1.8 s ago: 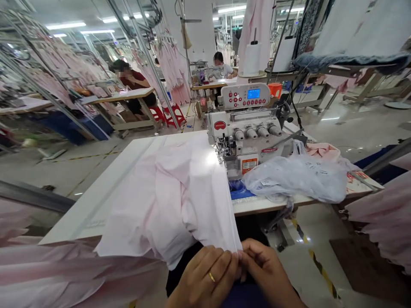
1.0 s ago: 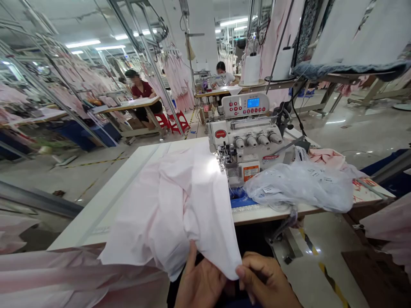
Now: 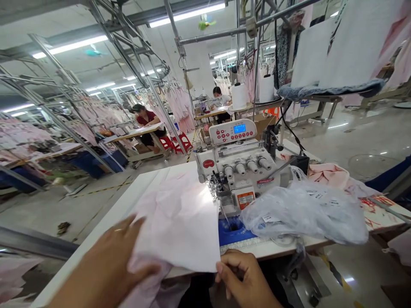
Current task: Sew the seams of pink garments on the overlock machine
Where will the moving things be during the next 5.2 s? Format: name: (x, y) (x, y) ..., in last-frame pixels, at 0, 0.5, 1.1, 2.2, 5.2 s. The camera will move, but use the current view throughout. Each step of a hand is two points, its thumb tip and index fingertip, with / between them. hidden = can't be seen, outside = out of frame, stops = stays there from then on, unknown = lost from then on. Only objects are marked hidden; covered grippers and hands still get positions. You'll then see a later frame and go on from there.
pale pink garment: (172, 227) (153, 224) (161, 248) (108, 294) outside
left hand: (179, 262)/(169, 216) (202, 238)/(217, 225) (194, 190)/(208, 188) (174, 259)/(183, 254) unknown
right hand: (214, 263)/(213, 286) (213, 222)/(215, 241) (211, 213)/(217, 241) (228, 219)/(222, 219) outside/(184, 299)

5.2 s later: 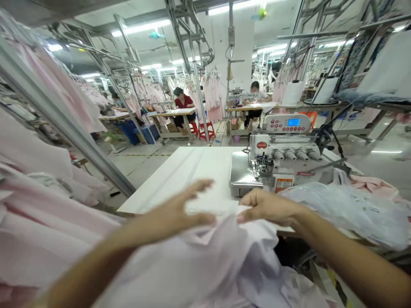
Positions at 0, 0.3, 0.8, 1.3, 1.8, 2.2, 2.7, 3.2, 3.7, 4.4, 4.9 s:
pale pink garment: (205, 267) (242, 241) (235, 233) (232, 230) (241, 235) (248, 232) (241, 205) (233, 215) (242, 216) (238, 202) (229, 190)
right hand: (242, 217)/(247, 217) (252, 210)/(254, 203) (258, 221)/(249, 222) (246, 225)/(235, 226) (251, 199)/(252, 208) (249, 209)/(251, 215) (258, 196)/(260, 212) (247, 199)/(258, 215) (257, 212)/(254, 228) (254, 210)/(255, 220) (248, 212)/(249, 214)

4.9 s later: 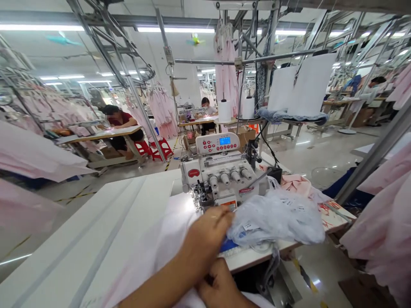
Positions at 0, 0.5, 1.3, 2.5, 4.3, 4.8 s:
pale pink garment: (161, 252) (165, 247) (161, 254) (161, 299) (144, 264) (147, 234)
left hand: (220, 218)/(226, 212) (255, 214)/(251, 212) (247, 211)/(250, 211) (186, 231)/(197, 220) (142, 177)/(139, 177) (157, 130)/(146, 127)
right hand: (189, 278)/(193, 278) (191, 282)/(189, 269) (193, 283)/(204, 293) (197, 298)/(184, 305) unknown

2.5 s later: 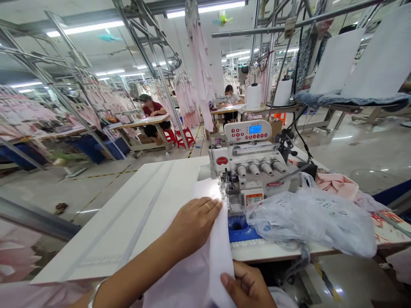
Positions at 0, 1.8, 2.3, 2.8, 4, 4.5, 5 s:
pale pink garment: (193, 265) (180, 234) (181, 208) (179, 232) (177, 227) (182, 222) (191, 210)
left hand: (213, 212)/(223, 204) (177, 157)/(174, 157) (190, 112)/(178, 110) unknown

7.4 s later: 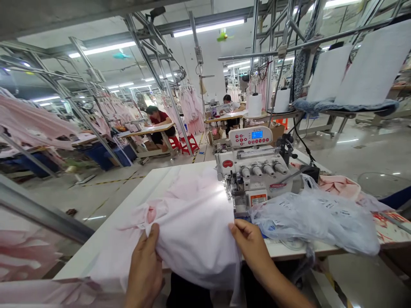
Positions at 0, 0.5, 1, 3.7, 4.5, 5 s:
pale pink garment: (177, 231) (183, 221) (189, 211) (154, 265) (163, 267) (169, 273)
left hand: (158, 225)/(161, 220) (166, 176)/(164, 180) (191, 164)/(192, 157) outside outside/(184, 289) (168, 303)/(173, 281)
right hand: (228, 226)/(232, 242) (229, 234)/(229, 253) (229, 225)/(236, 243) unknown

